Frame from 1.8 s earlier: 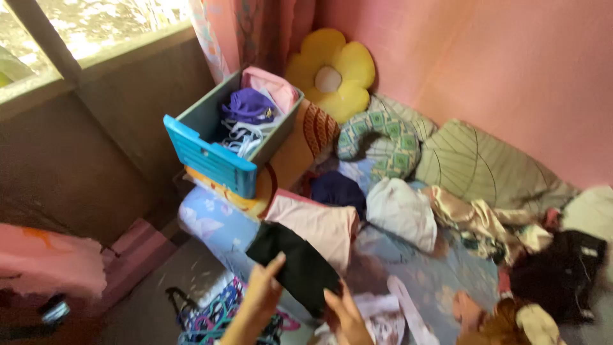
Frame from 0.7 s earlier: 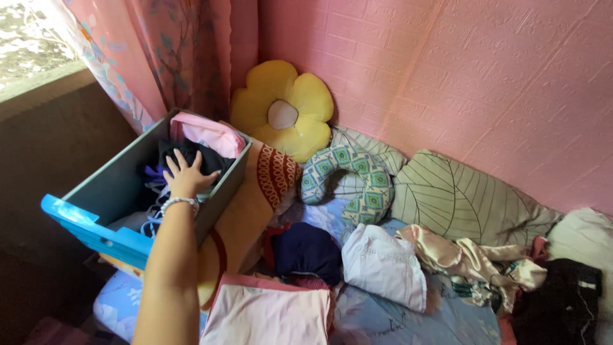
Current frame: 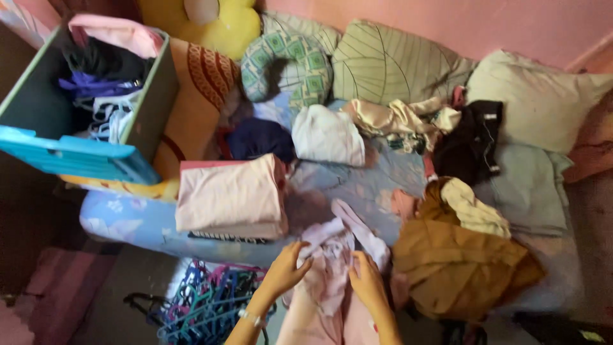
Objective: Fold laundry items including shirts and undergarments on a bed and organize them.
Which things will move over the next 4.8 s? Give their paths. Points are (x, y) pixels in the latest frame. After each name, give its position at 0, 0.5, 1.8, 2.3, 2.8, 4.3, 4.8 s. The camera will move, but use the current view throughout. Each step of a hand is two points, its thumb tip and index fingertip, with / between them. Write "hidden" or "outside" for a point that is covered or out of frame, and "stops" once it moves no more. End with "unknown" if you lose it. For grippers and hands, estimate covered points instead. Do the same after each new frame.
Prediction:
pale pink underwear: (329, 272) (326, 279) (351, 307) (352, 282) (329, 328) (327, 304) (326, 294)
left hand: (310, 259)/(306, 244) (311, 282)/(310, 276) (255, 305)/(264, 285) (247, 289)/(258, 284) outside (301, 330)/(312, 310) (317, 330)/(320, 304)
right hand: (351, 266)/(354, 253) (342, 284)/(344, 268) (447, 306)/(447, 304) (469, 292)/(458, 282) outside (358, 327)/(354, 317) (341, 320)/(338, 303)

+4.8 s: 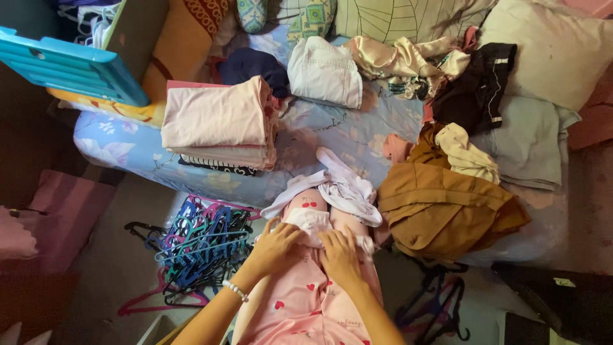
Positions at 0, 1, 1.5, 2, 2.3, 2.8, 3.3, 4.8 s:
pale pink underwear: (310, 228) (312, 250) (318, 253) (321, 269) (313, 256) (324, 249) (322, 247) (328, 255)
left hand: (298, 256)/(302, 233) (310, 233)/(313, 221) (324, 255)/(328, 241) (321, 260)/(326, 262) (313, 249)/(322, 243) (317, 245)/(321, 236) (302, 234)/(314, 237) (331, 266)/(325, 262)
right hand: (321, 250)/(320, 235) (323, 269)/(313, 262) (342, 270)/(331, 246) (329, 271)/(319, 247) (335, 276)/(325, 258) (336, 257)/(338, 253) (350, 258)/(347, 251) (347, 239)/(335, 241)

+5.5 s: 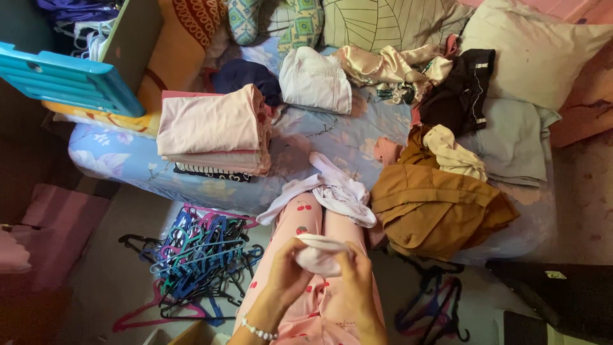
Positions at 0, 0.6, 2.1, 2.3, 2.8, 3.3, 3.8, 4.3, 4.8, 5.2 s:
pale pink underwear: (320, 256) (330, 263) (339, 270) (341, 277) (323, 269) (317, 223) (290, 147) stops
white underwear: (342, 201) (342, 201) (342, 201) (342, 201) (342, 201) (342, 201) (341, 199) (334, 262) (336, 272) (331, 244)
left hand: (302, 240)/(313, 238) (317, 255)/(320, 252) (327, 291)/(325, 291) (320, 277)/(323, 279) (296, 259)/(311, 260) (290, 215)/(298, 220) (307, 214)/(312, 191) (332, 251)/(337, 238) (310, 275)/(315, 250) (272, 225)/(258, 227)
right hand: (338, 251)/(332, 251) (337, 258)/(328, 260) (360, 251)/(349, 249) (366, 257)/(348, 252) (356, 267)/(357, 272) (350, 230)/(344, 222) (342, 228)/(344, 221) (350, 257)/(349, 234) (368, 279)/(385, 270) (406, 242)/(404, 237)

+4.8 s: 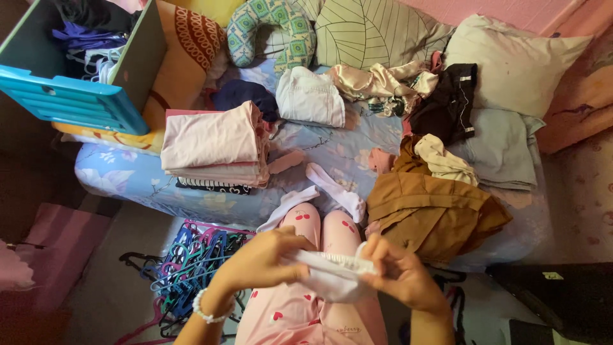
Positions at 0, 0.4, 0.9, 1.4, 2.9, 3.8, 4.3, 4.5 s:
white underwear: (332, 274) (327, 248) (324, 217) (317, 265) (301, 257) (302, 242) (303, 231) (302, 228)
left hand: (309, 281)/(313, 256) (271, 233)/(257, 235) (246, 229)/(239, 221) (308, 241)/(330, 235) (248, 292)/(248, 288) (270, 256)/(270, 248) (284, 252)/(286, 239) (282, 231)/(280, 222)
right hand: (365, 283)/(381, 274) (401, 246)/(399, 242) (407, 240)/(412, 220) (327, 249)/(336, 214) (370, 268)/(368, 270) (342, 244)/(343, 240) (319, 245)/(316, 237) (319, 228)/(319, 221)

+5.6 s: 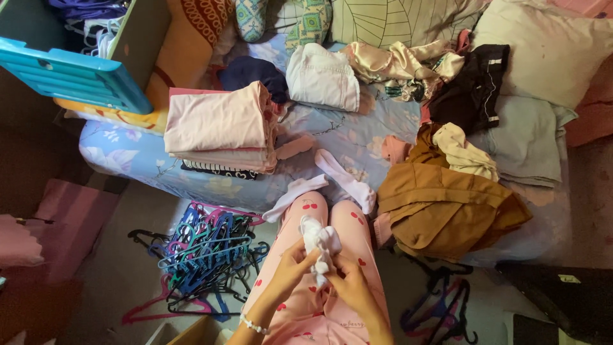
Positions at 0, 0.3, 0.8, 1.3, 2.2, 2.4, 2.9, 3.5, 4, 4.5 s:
white underwear: (319, 247) (331, 286) (314, 262) (329, 271) (322, 256) (331, 261) (335, 265) (326, 250) (328, 265) (312, 259)
left hand: (316, 250)/(323, 238) (328, 280)/(336, 277) (309, 252)/(325, 255) (320, 258)/(319, 253) (311, 246)/(321, 244) (322, 251)/(327, 249) (328, 258)/(326, 252) (308, 240)/(317, 243) (316, 251)/(324, 253) (297, 246)/(298, 252)
right hand: (324, 268)/(320, 262) (347, 248)/(340, 240) (327, 292)/(315, 269) (341, 265)/(343, 266) (334, 268)/(340, 243) (325, 270)/(331, 247) (348, 247)/(345, 258) (345, 237)/(335, 232) (325, 262)/(318, 258) (338, 246)/(334, 237)

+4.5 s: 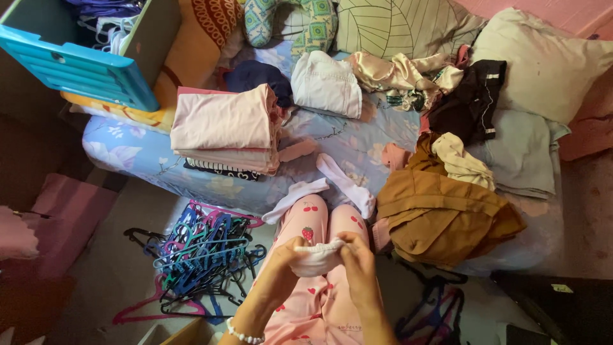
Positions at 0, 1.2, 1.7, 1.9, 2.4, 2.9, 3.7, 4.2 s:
pale pink underwear: (298, 149) (306, 137) (122, 8) (62, 28) (54, 31) stops
white underwear: (316, 259) (316, 152) (173, 49) (119, 39) (79, 29) stops
white sock: (346, 185) (346, 185) (346, 185) (346, 185) (337, 187) (346, 192) (343, 247) (355, 225)
white sock: (293, 196) (293, 196) (293, 196) (293, 196) (293, 196) (298, 195) (327, 201) (336, 239)
left hand: (300, 247)/(301, 253) (319, 164)/(313, 155) (150, 30)/(151, 39) (72, 22)/(79, 29) (172, 87)/(165, 79) (309, 192)/(304, 187) (318, 201)/(322, 203) (346, 240)/(338, 216)

